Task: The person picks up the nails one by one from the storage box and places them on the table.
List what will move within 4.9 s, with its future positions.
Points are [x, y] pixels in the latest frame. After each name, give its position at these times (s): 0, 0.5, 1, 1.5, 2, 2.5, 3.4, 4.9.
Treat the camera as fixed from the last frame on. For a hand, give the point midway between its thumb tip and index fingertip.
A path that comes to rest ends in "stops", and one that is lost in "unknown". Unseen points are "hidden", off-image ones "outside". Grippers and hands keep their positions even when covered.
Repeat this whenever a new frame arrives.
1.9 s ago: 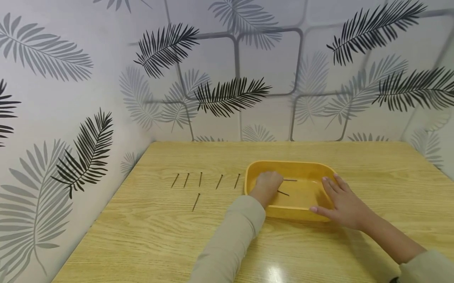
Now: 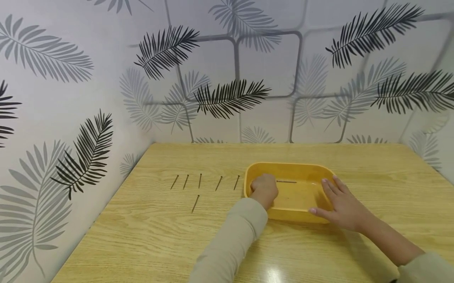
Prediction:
dark metal nail: hidden hidden hidden hidden [263, 167] [255, 164] [236, 165] hidden
left hand: [268, 185] [266, 185] [265, 179] [262, 174] [258, 171] [251, 167] [233, 169] [219, 186]

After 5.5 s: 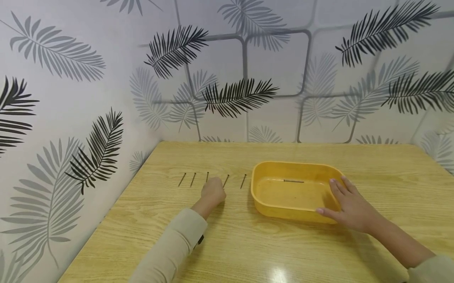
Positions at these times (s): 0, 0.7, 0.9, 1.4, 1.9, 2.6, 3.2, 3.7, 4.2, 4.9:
left hand: [222, 190] [221, 189] [221, 190] [222, 189] [230, 181] [245, 173] [257, 171] [269, 173] [281, 176] [286, 184]

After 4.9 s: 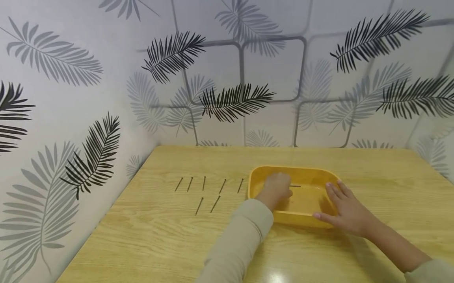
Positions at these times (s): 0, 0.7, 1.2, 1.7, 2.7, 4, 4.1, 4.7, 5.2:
dark metal nail: [293, 186] [293, 186] [295, 186] [294, 189] [293, 199] hidden hidden hidden hidden

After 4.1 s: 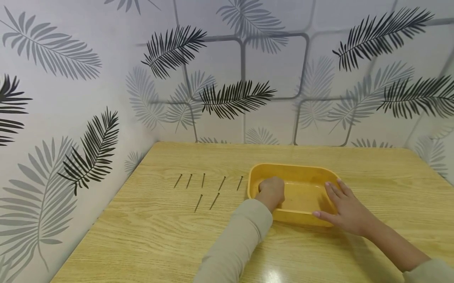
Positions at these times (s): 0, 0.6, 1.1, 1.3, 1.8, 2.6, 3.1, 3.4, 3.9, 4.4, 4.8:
dark metal nail: hidden hidden hidden hidden [283, 181] [272, 172] [265, 169] [257, 167] [244, 169] [235, 170] [229, 171]
left hand: [276, 191] [276, 190] [275, 189] [275, 188] [274, 185] [264, 177] [258, 176] [252, 175] [240, 175] [232, 176] [228, 176]

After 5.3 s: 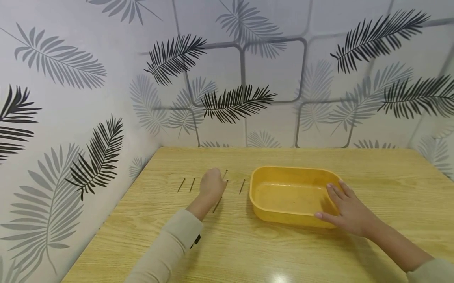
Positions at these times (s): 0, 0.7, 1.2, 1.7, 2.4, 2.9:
dark metal nail: [225, 175] [216, 177] [210, 176] [202, 180] [190, 188] [186, 197]
left hand: [224, 178] [216, 182] [210, 182] [204, 185] [190, 189] [186, 197]

